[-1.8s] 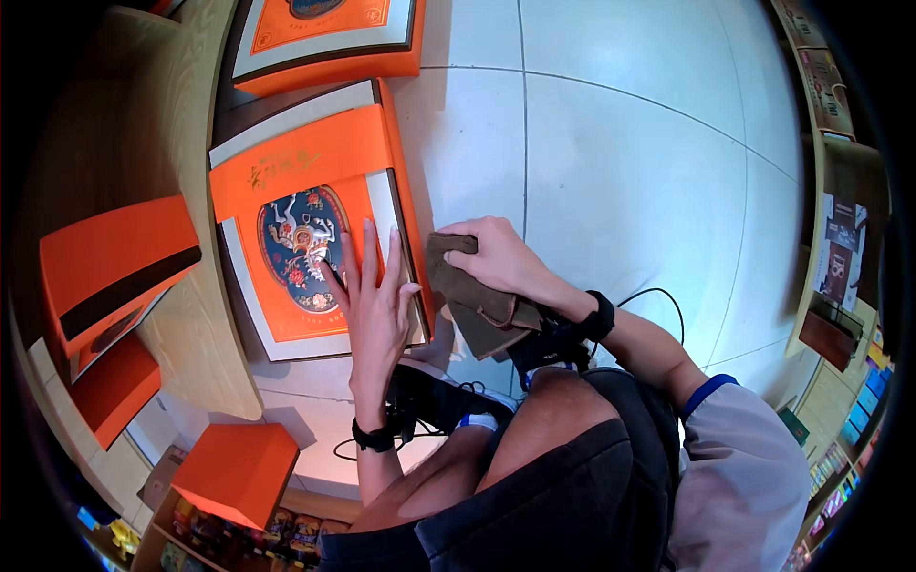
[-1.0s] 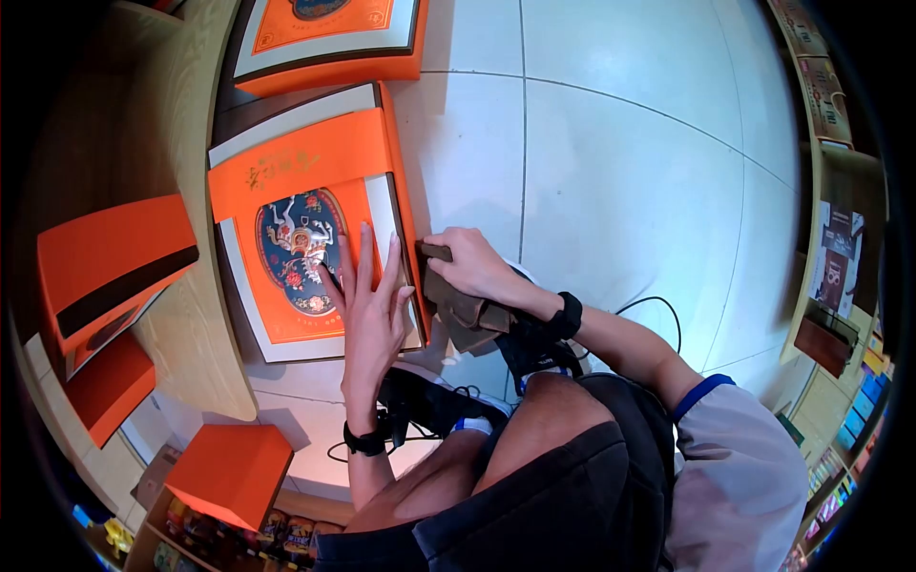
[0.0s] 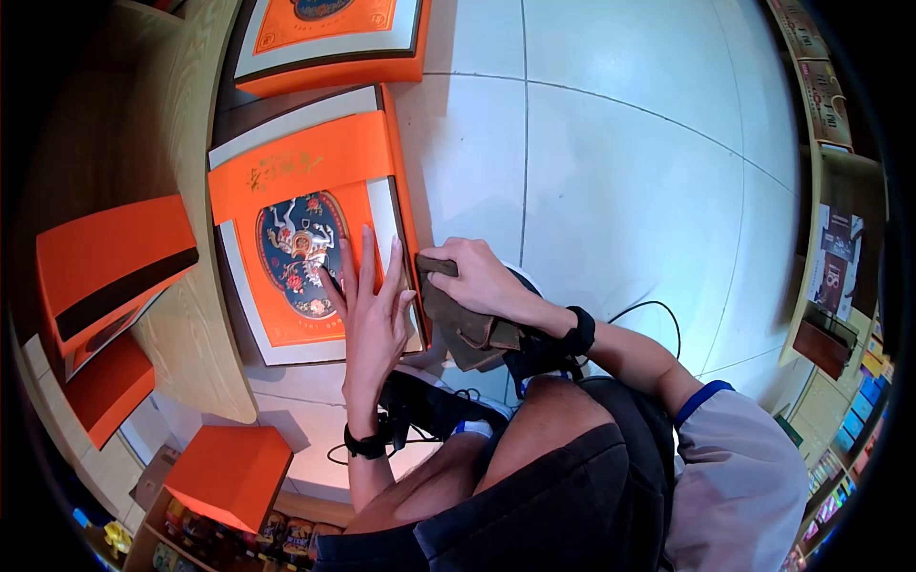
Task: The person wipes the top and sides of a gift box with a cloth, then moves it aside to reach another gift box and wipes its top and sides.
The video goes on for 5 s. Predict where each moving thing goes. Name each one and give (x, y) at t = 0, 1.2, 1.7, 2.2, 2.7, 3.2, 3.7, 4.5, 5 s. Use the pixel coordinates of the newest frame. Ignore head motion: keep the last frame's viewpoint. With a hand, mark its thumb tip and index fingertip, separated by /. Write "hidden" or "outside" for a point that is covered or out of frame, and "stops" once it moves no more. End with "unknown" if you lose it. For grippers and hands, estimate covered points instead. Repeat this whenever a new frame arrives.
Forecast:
brown cloth: (462, 313) (475, 289) (499, 315) (475, 318) (463, 310) (461, 312) (463, 318) (463, 325) (481, 318)
left hand: (404, 283)/(398, 235) (400, 311)/(383, 269) (439, 358)/(406, 281) (433, 347)/(409, 280) (434, 350)/(409, 282) (434, 348)/(410, 282) (434, 348)/(409, 281) (428, 348)/(411, 281) (427, 349)/(408, 281)
right hand: (433, 274)/(420, 251) (447, 244)/(436, 222) (471, 274)/(461, 249) (452, 306)/(444, 259) (436, 280)/(431, 250) (438, 283)/(430, 255) (441, 287)/(429, 261) (443, 299)/(426, 268) (461, 303)/(440, 273)

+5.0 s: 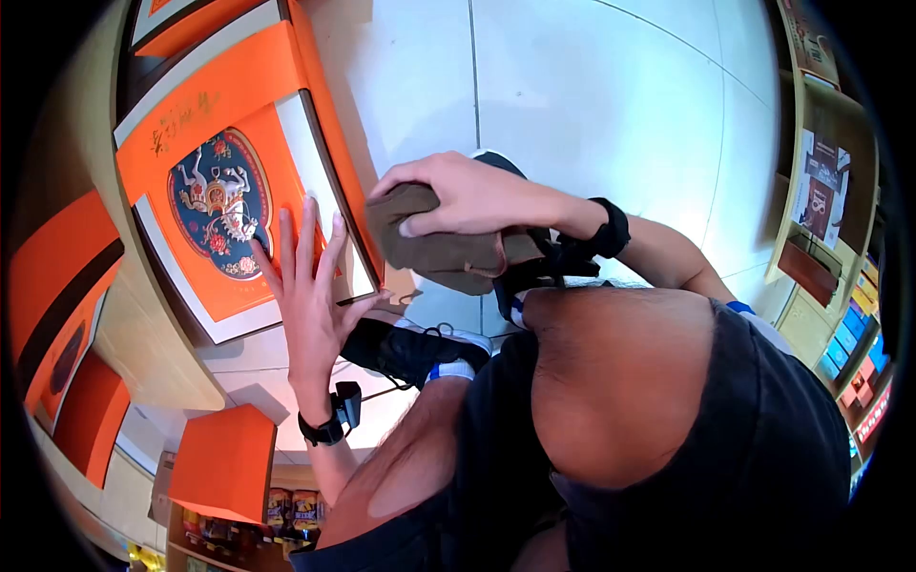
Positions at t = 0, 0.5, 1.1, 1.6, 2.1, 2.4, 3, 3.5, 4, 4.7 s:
brown cloth: (434, 243) (441, 246) (426, 247) (425, 255) (426, 261) (427, 264) (427, 261) (436, 255) (433, 260) (433, 269)
right hand: (406, 228)/(377, 196) (399, 220)/(395, 192) (387, 222)/(377, 197) (396, 241)/(378, 211) (397, 243)/(376, 216) (399, 248)/(374, 217) (411, 250)/(382, 218) (406, 238)/(394, 209) (400, 249)/(391, 215) (403, 257)/(388, 230)

